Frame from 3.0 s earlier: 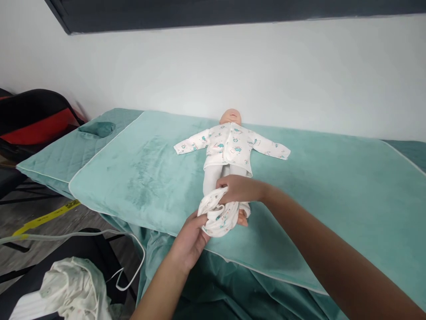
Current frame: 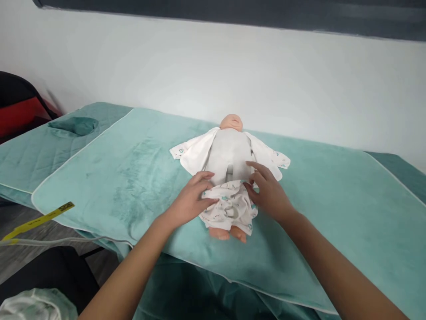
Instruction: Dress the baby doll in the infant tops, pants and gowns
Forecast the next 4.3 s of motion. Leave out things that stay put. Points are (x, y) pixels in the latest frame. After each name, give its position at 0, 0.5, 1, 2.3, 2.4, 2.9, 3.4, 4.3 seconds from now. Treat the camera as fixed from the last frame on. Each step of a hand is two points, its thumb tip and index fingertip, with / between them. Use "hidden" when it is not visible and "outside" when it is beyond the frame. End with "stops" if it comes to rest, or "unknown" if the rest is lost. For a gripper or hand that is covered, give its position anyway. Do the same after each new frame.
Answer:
white printed infant pants: (229, 206) (231, 192) (232, 194) (231, 198) (232, 200) (232, 198) (228, 187) (226, 181)
left hand: (216, 202)/(216, 200) (215, 167)/(215, 166) (217, 175)/(216, 176) (214, 181)/(210, 182) (213, 182)/(209, 184) (210, 174)/(207, 178) (217, 147)/(213, 149) (217, 143)/(212, 148)
right hand: (247, 184)/(249, 187) (251, 162)/(246, 158) (248, 163)/(248, 159) (241, 169)/(242, 167) (240, 170)/(241, 173) (243, 165)/(244, 171) (255, 153)/(252, 160) (244, 141)/(248, 145)

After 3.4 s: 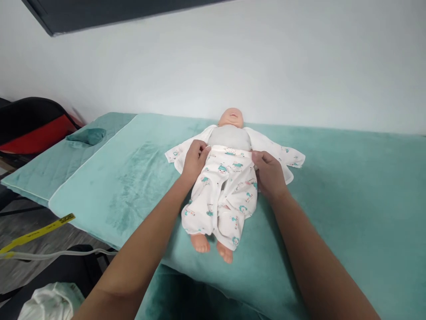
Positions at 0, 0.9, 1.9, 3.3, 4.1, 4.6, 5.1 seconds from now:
baby doll: (227, 167) (223, 159) (225, 164) (225, 168) (230, 164) stops
white printed infant pants: (223, 193) (220, 185) (222, 185) (223, 191) (230, 184) stops
left hand: (208, 149)/(205, 151) (210, 144)/(205, 150) (205, 164)/(205, 159) (210, 150)/(217, 146) (212, 135)/(213, 136) (211, 134)/(212, 134) (206, 148)/(212, 139)
right hand: (252, 153)/(250, 161) (241, 139)/(247, 143) (247, 164)/(250, 163) (238, 150)/(243, 152) (237, 130)/(243, 134) (241, 130)/(245, 134) (251, 151)/(251, 150)

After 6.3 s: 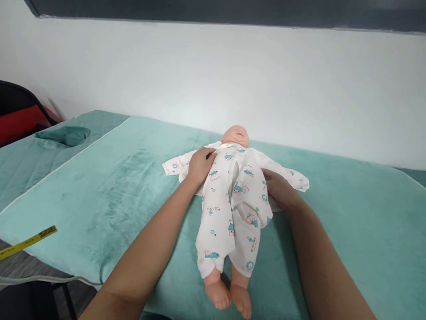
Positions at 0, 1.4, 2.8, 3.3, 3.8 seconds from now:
left hand: (215, 156)/(218, 155) (220, 176)/(221, 170) unknown
right hand: (252, 185)/(247, 174) (250, 179)/(250, 177) (251, 170)/(248, 172) stops

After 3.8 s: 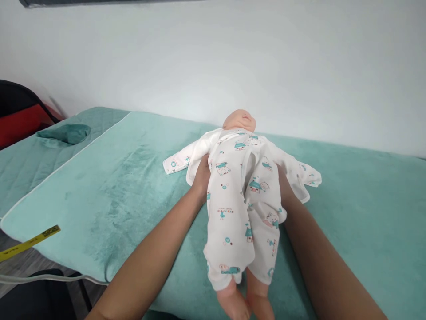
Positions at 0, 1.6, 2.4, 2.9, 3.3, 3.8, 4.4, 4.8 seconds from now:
baby doll: (242, 174) (239, 181) (240, 181) (238, 190) stops
white printed infant top: (242, 156) (239, 164) (240, 166) (239, 171) stops
white printed infant pants: (244, 203) (240, 199) (240, 200) (239, 209) (241, 222) (235, 221) (232, 233) (236, 240)

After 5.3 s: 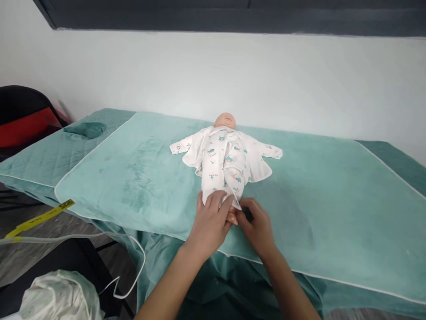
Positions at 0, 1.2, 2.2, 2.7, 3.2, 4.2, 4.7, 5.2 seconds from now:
white printed infant pants: (223, 171) (223, 183) stops
left hand: (226, 220)/(235, 199) (200, 194)/(202, 187) (197, 168)/(190, 160) (192, 169)/(196, 162) (191, 169)/(195, 162) (202, 175)/(209, 173) (209, 181)/(219, 175) (210, 182)/(219, 177)
right hand: (239, 211)/(237, 210) (257, 212)/(252, 208) (258, 179)/(260, 177) (260, 168)/(265, 170) (221, 156)/(226, 162) (209, 131)/(213, 131) (198, 144)/(201, 136) (231, 128)/(232, 125)

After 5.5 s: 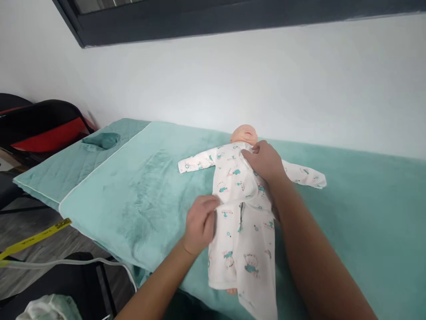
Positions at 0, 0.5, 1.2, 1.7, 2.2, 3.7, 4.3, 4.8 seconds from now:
left hand: (211, 207)/(220, 203) (243, 141)/(246, 144) (245, 137)/(246, 141) (248, 141)/(250, 142) (249, 141)/(248, 142) (248, 144)/(249, 142) (253, 141)/(250, 142) (245, 148)/(247, 138)
right hand: (244, 152)/(252, 152) (247, 150)/(254, 155) (249, 141)/(249, 147) (253, 142)/(252, 144) (250, 145)/(251, 144) (253, 144)/(255, 143) (249, 145)/(251, 143) (247, 148)/(250, 143)

